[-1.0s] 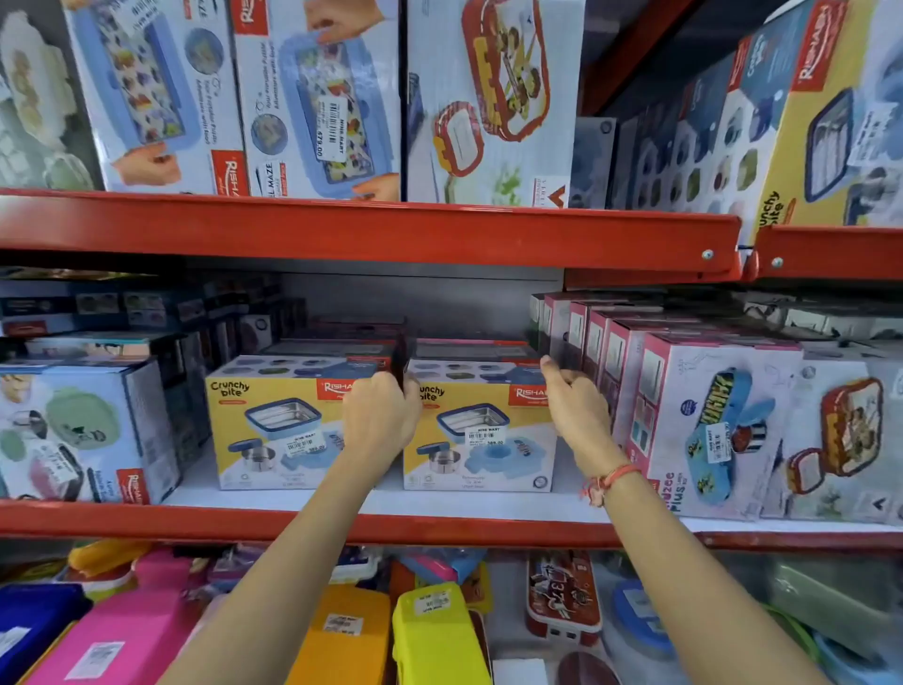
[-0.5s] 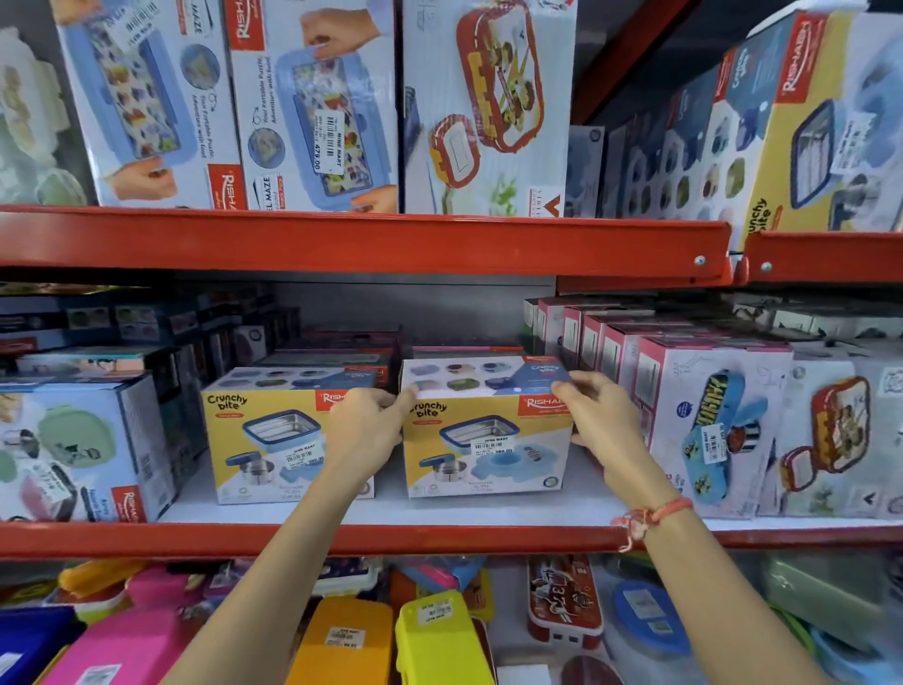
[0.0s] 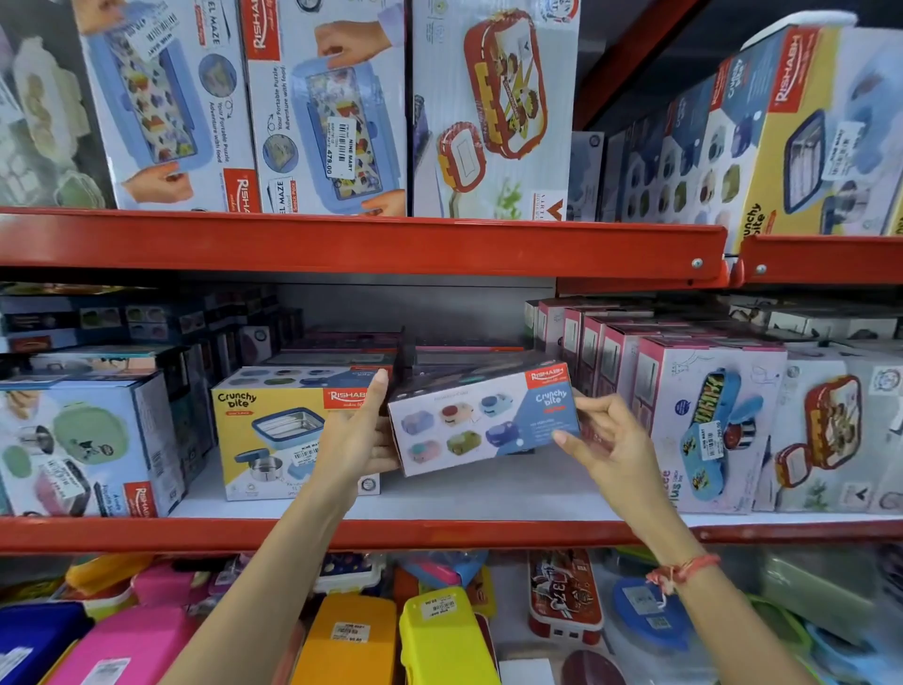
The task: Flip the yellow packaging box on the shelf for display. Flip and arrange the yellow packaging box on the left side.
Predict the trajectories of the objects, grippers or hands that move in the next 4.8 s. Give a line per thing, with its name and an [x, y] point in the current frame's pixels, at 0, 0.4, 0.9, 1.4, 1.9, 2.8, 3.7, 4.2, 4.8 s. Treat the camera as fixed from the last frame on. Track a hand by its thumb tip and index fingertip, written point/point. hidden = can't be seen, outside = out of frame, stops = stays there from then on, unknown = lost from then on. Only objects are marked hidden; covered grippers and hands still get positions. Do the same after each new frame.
yellow and dark purple Crunchy Bite box: [483, 415] [486, 415] [492, 402] [484, 426] [486, 437] [478, 436] stops
yellow and dark purple Crunchy Bite box: [292, 435] [292, 435] [292, 435] [292, 435] [292, 435] [290, 433] [263, 440] [281, 392] [306, 431]
left hand: [388, 372]/[405, 410] [405, 404]/[415, 431] [423, 458]/[406, 420] [420, 489]/[414, 438] [407, 489]/[403, 441] [251, 363]/[233, 406] [194, 384]/[195, 435] [202, 450]/[201, 408] [232, 491]/[219, 460]
right hand: [556, 440]/[572, 421] [560, 437]/[568, 414] [549, 444]/[568, 413] [534, 480]/[556, 447] [525, 485]/[562, 454] [355, 368]/[376, 389] [339, 419]/[359, 398] [347, 421]/[381, 385] [352, 475]/[384, 428]

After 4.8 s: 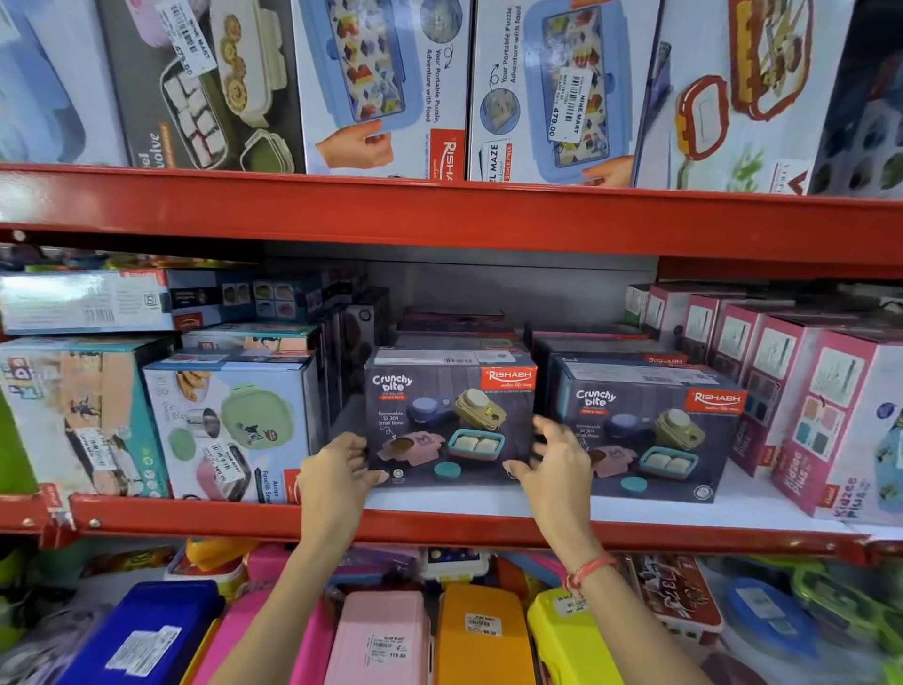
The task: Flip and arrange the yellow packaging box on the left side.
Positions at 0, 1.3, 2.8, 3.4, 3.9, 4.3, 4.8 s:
yellow and dark purple Crunchy Bite box: [646, 429] [646, 429] [646, 429] [661, 435] [682, 451] [692, 461] [694, 461]
yellow and dark purple Crunchy Bite box: [450, 419] [453, 445] stops
left hand: [384, 480]/[364, 447] [318, 442]/[355, 447] [396, 459]/[439, 444] [616, 434]/[567, 422] [629, 457]/[612, 456] [642, 462]/[608, 463] [648, 468]/[610, 474]
right hand: [501, 467]/[529, 419] [542, 433]/[551, 465] [649, 448]/[617, 442] [736, 442]/[742, 430] [770, 463]/[756, 442] [782, 477]/[770, 454] [782, 476]/[769, 455]

